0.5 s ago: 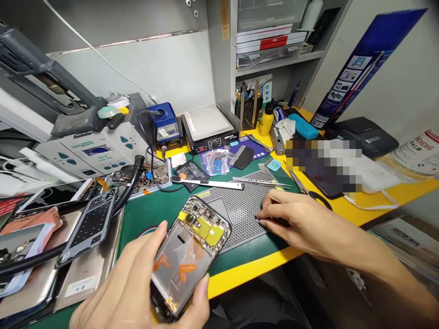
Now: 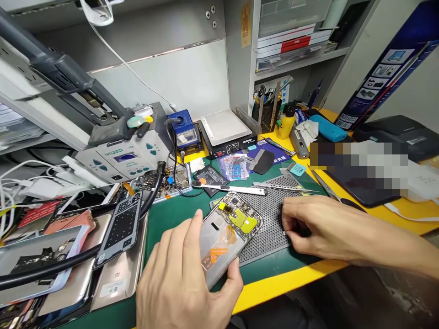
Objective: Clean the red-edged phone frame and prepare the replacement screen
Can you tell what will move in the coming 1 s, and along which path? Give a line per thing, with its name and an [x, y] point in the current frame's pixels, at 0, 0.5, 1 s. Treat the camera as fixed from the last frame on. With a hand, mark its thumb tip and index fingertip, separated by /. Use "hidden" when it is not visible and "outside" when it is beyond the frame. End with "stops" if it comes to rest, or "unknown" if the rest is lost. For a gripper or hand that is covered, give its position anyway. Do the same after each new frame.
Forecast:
red-edged phone frame: [225, 238] [227, 224] [228, 223]
tiny silver phone part: [277, 226] [268, 226] [260, 219]
left hand: [222, 251]/[200, 212] [227, 237]/[204, 204] [228, 237]/[201, 203]
right hand: [297, 229]/[295, 233] [270, 230]/[276, 235] [258, 225]/[265, 230]

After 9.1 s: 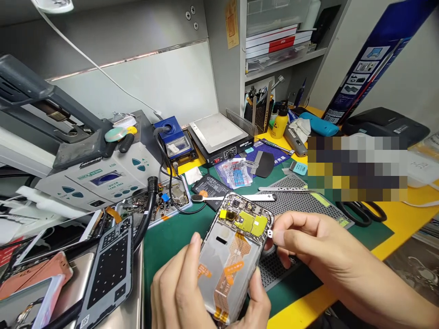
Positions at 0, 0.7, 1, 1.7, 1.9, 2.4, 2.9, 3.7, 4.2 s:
red-edged phone frame: hidden [231, 249] [226, 248] hidden hidden hidden [218, 262] [204, 258] [202, 261]
tiny silver phone part: [270, 233] [280, 230] [290, 231] [319, 263] [332, 278] outside [271, 289] [251, 294] [258, 299]
right hand: [269, 235]/[276, 250] [282, 232]/[274, 237] [290, 229]/[279, 237] unknown

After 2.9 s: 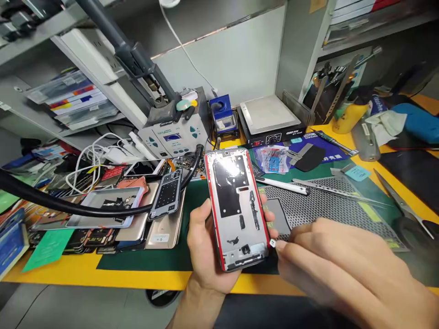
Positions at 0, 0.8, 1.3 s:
red-edged phone frame: [237, 208] [227, 205] [225, 205]
tiny silver phone part: [273, 243] [255, 245] [259, 251]
left hand: [211, 196]/[253, 188] [205, 194]/[240, 187] [203, 194]/[236, 184]
right hand: [302, 269]/[275, 259] [276, 264]/[257, 253] [278, 266]/[265, 262]

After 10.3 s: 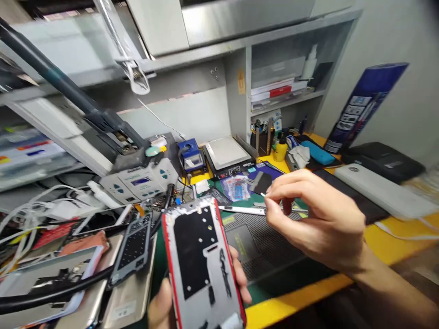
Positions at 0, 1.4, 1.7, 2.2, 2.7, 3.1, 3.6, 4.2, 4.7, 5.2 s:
red-edged phone frame: [202, 267] [210, 222] [210, 217] [190, 214] [176, 206] [186, 209] [203, 197] outside outside outside
tiny silver phone part: [263, 195] hidden hidden hidden hidden hidden hidden outside hidden hidden
left hand: [182, 290]/[241, 259] [199, 211]/[219, 202] [199, 204]/[220, 198] [176, 208]/[196, 196] [176, 208]/[178, 187] [182, 211]/[187, 194] [178, 219]/[179, 190] outside/[197, 270] unknown
right hand: [267, 207]/[268, 211] [267, 199]/[266, 192] [272, 185]/[271, 181] [225, 173]/[228, 184] [209, 214]/[204, 217] [200, 257]/[206, 195] [222, 223]/[202, 205] outside [215, 325]/[213, 326] outside

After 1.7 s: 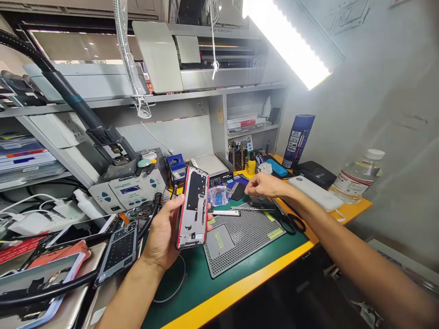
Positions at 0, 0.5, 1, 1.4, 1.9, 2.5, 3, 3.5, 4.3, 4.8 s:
red-edged phone frame: [194, 207] [179, 205] [167, 199] [176, 201] [190, 190] [166, 283] [192, 324] [196, 323] [201, 307] [211, 279]
left hand: [186, 196]/[202, 194] [169, 198]/[183, 192] [169, 199]/[169, 186] [174, 200]/[176, 191] [173, 202]/[171, 186] [134, 300]/[185, 238] outside/[216, 289] outside/[210, 288] outside/[213, 299] outside/[212, 265]
right hand: [242, 188]/[242, 186] [206, 176]/[208, 185] [193, 205]/[189, 210] [187, 231]/[190, 194] [203, 204]/[188, 198] [214, 274]/[199, 277] [198, 248]/[196, 259] [196, 250]/[193, 260] [198, 247]/[192, 252] [203, 244]/[213, 257]

